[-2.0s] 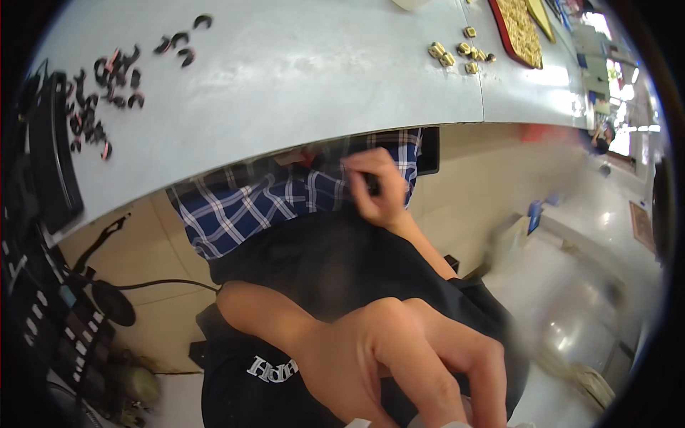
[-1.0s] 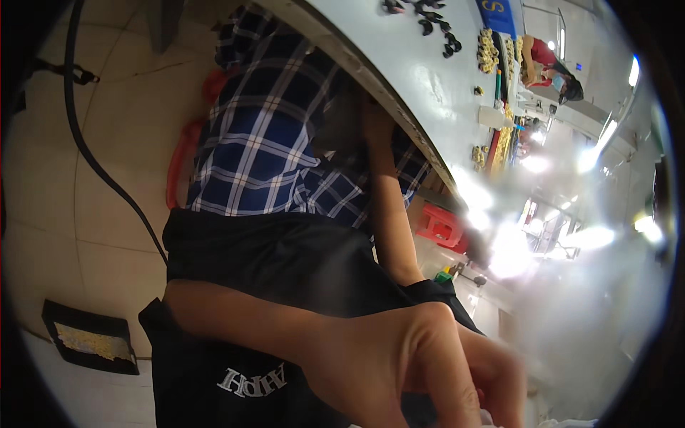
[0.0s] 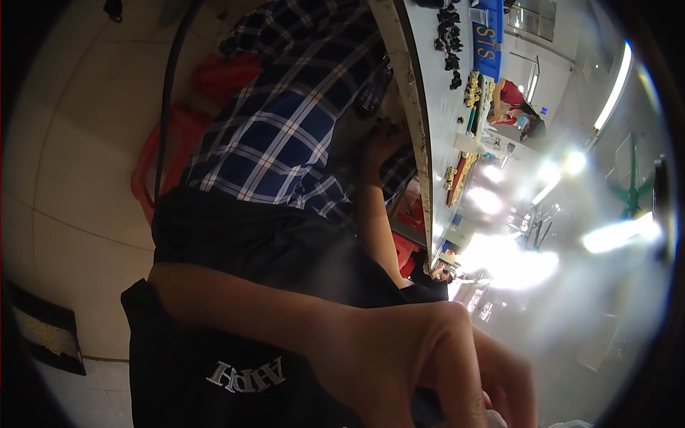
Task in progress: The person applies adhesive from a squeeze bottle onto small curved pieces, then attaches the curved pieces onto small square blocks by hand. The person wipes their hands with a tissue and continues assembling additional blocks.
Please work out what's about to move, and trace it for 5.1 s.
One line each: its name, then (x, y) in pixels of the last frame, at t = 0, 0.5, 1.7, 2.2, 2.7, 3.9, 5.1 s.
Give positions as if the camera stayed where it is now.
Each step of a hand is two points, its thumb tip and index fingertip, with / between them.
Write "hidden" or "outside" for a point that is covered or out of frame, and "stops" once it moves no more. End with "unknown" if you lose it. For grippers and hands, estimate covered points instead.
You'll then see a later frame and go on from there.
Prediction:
crumpled white tissue: (495, 421) (458, 402) (499, 343) (485, 341) (502, 319) (499, 301) (462, 223)
left hand: outside outside/(518, 417) (543, 301)/(533, 334) (546, 327)/(531, 331) (557, 294)/(542, 304) (553, 267)/(532, 294) (500, 207)/(499, 225)
right hand: (383, 118)/(399, 119) (382, 127)/(390, 122) (338, 124)/(343, 117) (338, 130)/(347, 121) (338, 129)/(350, 122) (359, 150)/(355, 134) (366, 149)/(363, 138)

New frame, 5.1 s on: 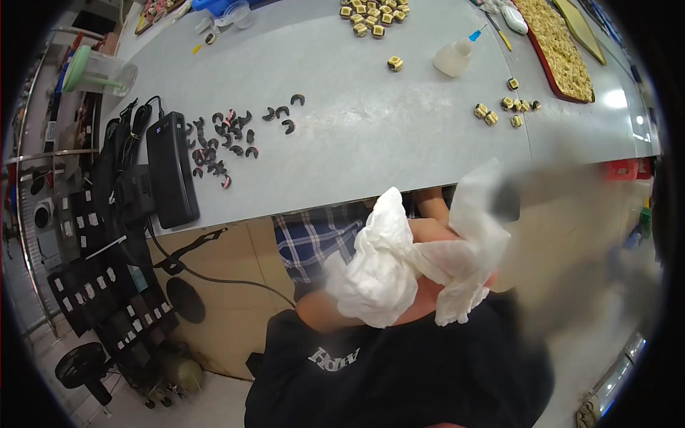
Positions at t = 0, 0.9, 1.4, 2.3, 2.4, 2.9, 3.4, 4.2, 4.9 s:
crumpled white tissue: (405, 260) hidden hidden (157, 43) stops
glue squeeze bottle with blue needle tip: (454, 58) (454, 58) (454, 58) (454, 58) (454, 58) (454, 58) (454, 58) (471, 54) (477, 58)
handful of cream-and-black square blocks: (507, 106) (507, 106) (507, 106) (492, 88) (494, 89) (452, 7) (436, 8) stops
black and pink curved piece: (288, 126) (288, 126) (288, 126) (288, 126) (288, 126) (288, 126) (291, 127) (349, 123) (384, 120)
left hand: (392, 229)/(452, 246) (151, 25)/(158, 43) (178, 19)/(157, 33) (286, 150)/(291, 143) (284, 152)/(288, 143) (285, 144)/(286, 125) (288, 131)/(287, 111) (344, 150)/(352, 126) (305, 133)/(314, 114)
right hand: (427, 150)/(425, 136) (401, 167)/(402, 154) (492, 175)/(544, 146) (486, 82)/(496, 87) (488, 81)/(499, 86) outside/(448, 1) (484, 36)/(468, 13) (469, 65)/(454, 36) (472, 70)/(459, 41)

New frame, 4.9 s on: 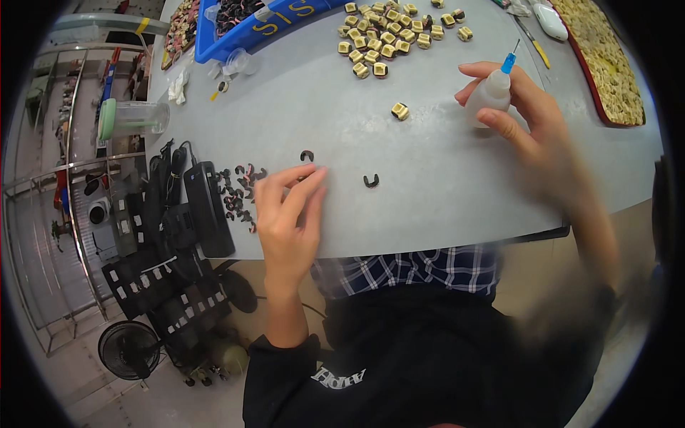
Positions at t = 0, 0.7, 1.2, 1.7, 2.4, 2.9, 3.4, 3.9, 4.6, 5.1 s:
glue squeeze bottle with blue needle tip: (490, 98) (489, 98) (489, 97) (490, 97) (405, 109) (383, 145) (369, 150) (373, 145) (405, 124) (404, 120)
black and pink curved piece: (307, 156) (307, 156) (308, 156) (337, 144) stops
black and pink curved piece: (290, 173) (290, 173) (290, 173) (290, 173) (331, 185) stops
left hand: (315, 187)/(319, 171) (372, 191)/(373, 178) (300, 159)/(308, 143) (304, 171)/(294, 158) (335, 197)/(315, 159) (338, 195)/(299, 170) (340, 200)/(295, 176) (339, 202)/(294, 176) (341, 201)/(290, 174) (341, 200)/(287, 171)

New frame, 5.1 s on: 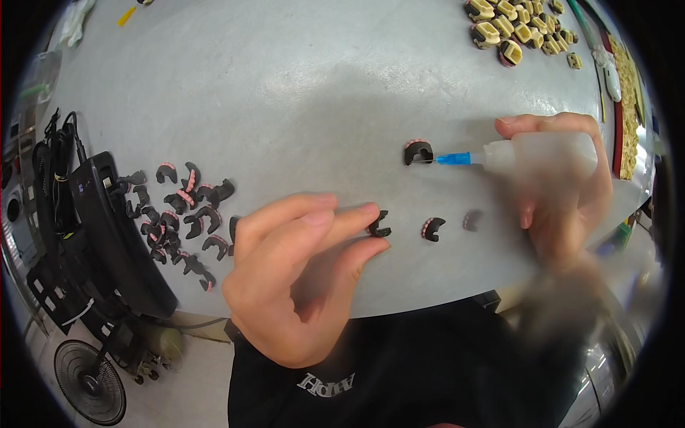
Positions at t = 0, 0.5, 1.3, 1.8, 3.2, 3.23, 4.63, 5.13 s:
glue squeeze bottle with blue needle tip: (538, 156) (546, 160) (559, 188) (538, 203) (568, 196) (567, 197) (612, 136) (594, 131)
black and pink curved piece: (379, 225) (379, 224) (378, 224) (378, 225) (362, 228) (362, 228) (360, 205) (349, 193)
left hand: (373, 233)/(317, 207) (373, 235)/(316, 206) (369, 236)/(315, 202) (367, 236)/(314, 203) (350, 231)/(295, 211) (350, 231)/(296, 212) (355, 226)/(315, 198) (347, 215)/(311, 185)
right hand: (572, 163)/(533, 117) (574, 167)/(541, 114) (587, 173)/(553, 127) (555, 208)/(534, 151) (578, 189)/(563, 159) (575, 188)/(562, 159) (598, 134)/(622, 123) unknown

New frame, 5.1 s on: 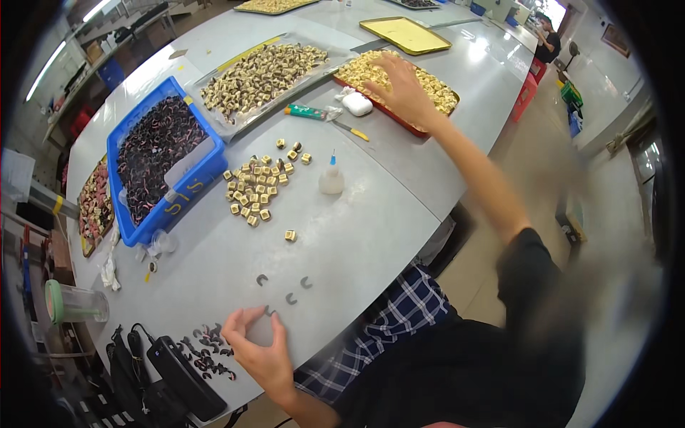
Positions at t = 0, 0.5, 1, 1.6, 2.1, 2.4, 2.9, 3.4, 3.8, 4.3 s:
black and pink curved piece: (270, 311) (269, 311) (268, 311) (269, 312) (268, 313) (267, 314) (308, 323) (338, 307) (324, 297) (314, 289)
handful of cream square blocks: hidden hidden hidden hidden (366, 136) (392, 146) stops
small cream square block: hidden hidden hidden hidden hidden hidden (393, 223) (363, 270) (355, 260) (349, 249)
right hand: (366, 84)/(374, 62) (381, 83)/(387, 82) (381, 74)/(389, 72) (393, 60)/(395, 64) (372, 141)/(362, 131) (384, 119)/(380, 104) (394, 233)/(380, 212) (367, 270)/(358, 260) (361, 268)/(351, 253) (355, 253)/(348, 243)

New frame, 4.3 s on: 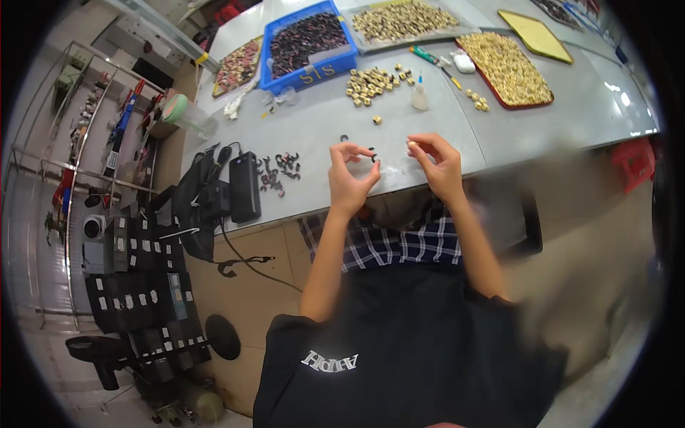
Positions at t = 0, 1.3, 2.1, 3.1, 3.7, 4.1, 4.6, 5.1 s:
black and pink curved piece: (356, 158) (356, 158) (356, 158) (356, 158) (356, 158) (355, 160) (353, 161) (372, 171)
black and pink curved piece: (375, 158) (380, 174) (380, 180) (380, 182) (426, 140) (428, 135) stops
small cream square block: (411, 144) (387, 172) (384, 179) (383, 182) (427, 141) (430, 134) stops
small cream square block: hidden hidden hidden hidden hidden (485, 107) (482, 118) (397, 167)
left hand: (378, 164)/(355, 148) (384, 187)/(358, 162) (385, 190)/(349, 175) (391, 191)/(351, 175) (355, 171)/(346, 154) (353, 170)/(344, 151) (354, 173)/(335, 150) (374, 186)/(351, 160)
right hand: (414, 149)/(412, 140) (394, 172)/(392, 168) (387, 179)/(403, 167) (388, 180)/(388, 177) (430, 150)/(434, 137) (487, 117)/(492, 108) (482, 123)/(482, 113) (403, 172)/(397, 158)

